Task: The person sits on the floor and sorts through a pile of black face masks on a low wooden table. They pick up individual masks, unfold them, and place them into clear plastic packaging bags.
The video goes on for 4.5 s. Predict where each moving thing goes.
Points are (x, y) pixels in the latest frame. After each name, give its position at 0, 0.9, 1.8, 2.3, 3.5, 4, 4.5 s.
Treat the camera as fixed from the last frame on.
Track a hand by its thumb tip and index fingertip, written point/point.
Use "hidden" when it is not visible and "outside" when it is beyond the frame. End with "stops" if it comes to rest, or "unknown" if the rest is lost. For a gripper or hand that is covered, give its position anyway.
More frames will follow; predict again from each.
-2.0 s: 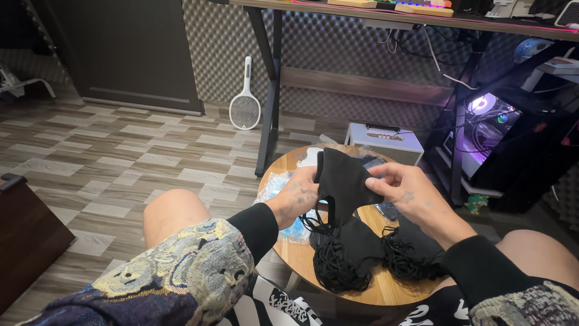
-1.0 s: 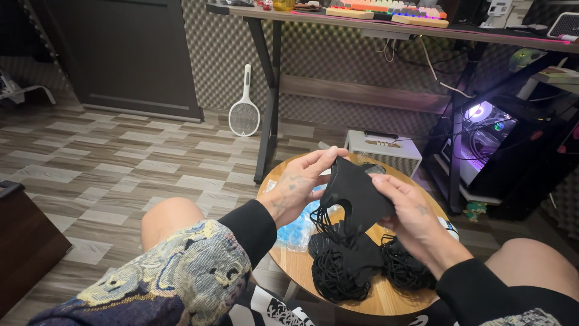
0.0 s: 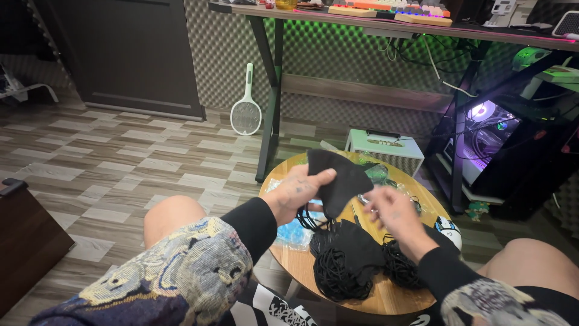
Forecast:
stack of black face masks: (337, 181) (332, 179) (320, 186) (336, 194) (350, 191) (350, 187) (330, 174)
black face mask: hidden (351, 247) (369, 244) (350, 197) hidden hidden hidden
left hand: (340, 171)/(336, 178) (328, 167)/(333, 173) (320, 176)/(319, 183) (349, 187)/(346, 199) (338, 146)/(341, 147) (360, 178)/(357, 189) (329, 164)/(329, 172)
right hand: (374, 190)/(366, 196) (368, 247)/(378, 243) (380, 217)/(374, 217) (360, 179)/(362, 179) (368, 176)/(359, 172) (369, 163)/(362, 159) (358, 236)/(365, 225)

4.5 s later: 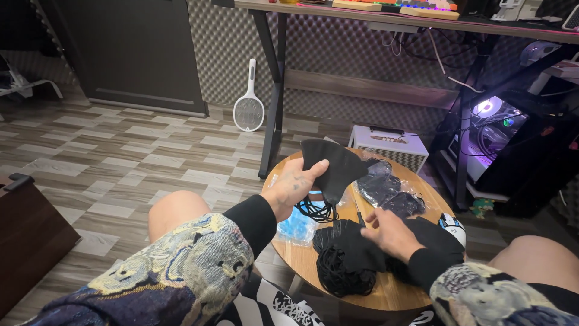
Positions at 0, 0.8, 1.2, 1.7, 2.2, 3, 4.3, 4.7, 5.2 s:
stack of black face masks: (333, 169) (332, 169) (331, 172) (327, 180) (343, 187) (349, 201) (325, 190) stops
black face mask: (355, 245) (359, 241) (363, 238) (367, 250) (360, 190) hidden hidden hidden hidden
left hand: (333, 160)/(333, 168) (323, 161)/(330, 167) (324, 162)/(330, 168) (326, 172)/(325, 179) (361, 181)/(356, 196) (326, 162)/(336, 166) (321, 179)/(323, 184) stops
right hand: (361, 232)/(368, 221) (373, 239)/(381, 236) (376, 230)/(384, 229) (380, 231)/(376, 233) (366, 176)/(365, 167) (369, 182)/(358, 182) (366, 248)/(372, 236) (371, 244)/(380, 241) (377, 232)/(377, 235)

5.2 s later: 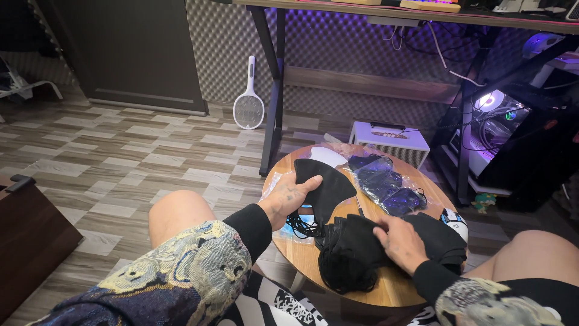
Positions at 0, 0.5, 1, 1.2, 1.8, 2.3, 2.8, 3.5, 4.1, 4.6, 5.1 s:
stack of black face masks: (323, 187) (321, 189) (336, 190) (348, 192) (352, 187) (347, 185) (333, 184) (320, 176) (322, 177) (324, 183) (336, 186)
black face mask: (362, 239) (351, 220) (348, 192) hidden hidden hidden hidden hidden hidden hidden hidden
black face mask: hidden hidden hidden hidden hidden hidden (356, 245) (356, 245) (364, 240) (352, 235) (349, 185)
left hand: (319, 177)/(319, 182) (324, 183)/(320, 191) (352, 177)/(344, 194) (347, 154)/(348, 183) (330, 152)/(335, 159) (338, 150)/(344, 165) (333, 179)/(327, 184) (317, 170)/(317, 173) (317, 172)/(320, 174) (323, 176)/(320, 180) (352, 185)/(346, 191)
right hand: (377, 230)/(377, 232) (356, 197)/(350, 205) (352, 178)/(358, 174) (353, 176)/(356, 174) (370, 168)/(361, 168) (369, 164)/(361, 162) (372, 188)/(363, 198) (369, 252)/(378, 238) (379, 231)/(381, 241) (364, 213)/(360, 219) (363, 176)/(366, 176)

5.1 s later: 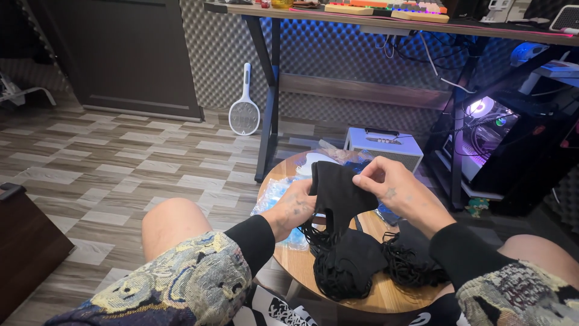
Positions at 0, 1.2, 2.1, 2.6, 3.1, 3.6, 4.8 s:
stack of black face masks: (331, 193) (347, 192) (321, 188) (320, 186) (315, 188) (330, 192) (345, 191)
black face mask: hidden hidden (353, 250) (353, 250) (361, 242) (344, 192) hidden
left hand: (347, 191)/(341, 198) (328, 149)/(337, 150) (321, 179)/(318, 184) (317, 180)/(320, 185) (316, 180)/(314, 184) (342, 187)/(338, 195) (348, 178)/(344, 183)
right hand: (357, 182)/(361, 182) (360, 176)/(351, 170) (363, 231)/(367, 223) (367, 255)/(374, 248) (371, 232)/(374, 226) (354, 186)/(358, 178) (363, 173)/(356, 178)

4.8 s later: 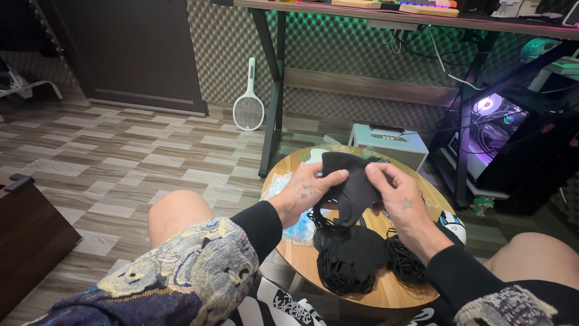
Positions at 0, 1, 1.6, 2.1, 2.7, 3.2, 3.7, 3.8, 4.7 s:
stack of black face masks: (350, 185) (332, 177) (330, 176) (320, 180) (336, 184) (346, 184) (349, 185) (350, 183) (448, 224)
black face mask: (362, 249) (362, 249) (359, 238) (359, 234) (348, 184) (350, 183) hidden hidden hidden
left hand: (354, 171)/(350, 177) (327, 172)/(330, 173) (325, 171)/(329, 172) (319, 175)/(318, 179) (348, 181)/(343, 189) (340, 160)/(344, 179) (358, 175)/(350, 180) (355, 174)/(349, 178) (287, 208)/(286, 212)
right hand: (368, 167)/(361, 172) (369, 253)/(376, 241) (375, 230)/(379, 235) (371, 217)/(369, 223) (359, 175)/(366, 179) (359, 173)/(365, 176) (360, 163)/(363, 160) (362, 161)/(365, 157) (463, 210)/(461, 221)

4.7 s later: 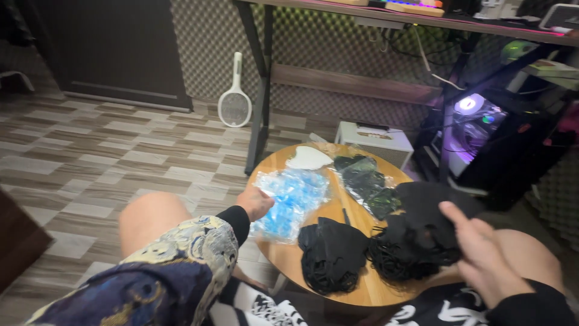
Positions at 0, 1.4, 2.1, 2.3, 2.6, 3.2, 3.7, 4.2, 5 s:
stack of black face masks: (430, 217) (395, 226) (371, 205) (367, 216) (403, 181) (397, 172) (375, 181) (363, 197) (371, 143)
clear plastic bag: (288, 201) (301, 192) (337, 173) (335, 182) (332, 188) (341, 199) (341, 200) (355, 196) (380, 141)
left hand: (271, 201)/(271, 206) (287, 164)/(289, 160) (323, 158)/(318, 143) (320, 163)/(323, 150) (333, 181)/(336, 163) (356, 191)/(367, 162) (350, 186)/(359, 155) (351, 137)/(335, 95) (360, 140)/(361, 136)
right hand: (444, 203)/(442, 214) (401, 210)/(381, 212) (375, 191)/(373, 196) (374, 202)/(363, 205) (413, 172)/(407, 163) (392, 164)/(375, 158) (376, 184)/(374, 191) (370, 194)/(363, 204) (400, 154)/(387, 169)

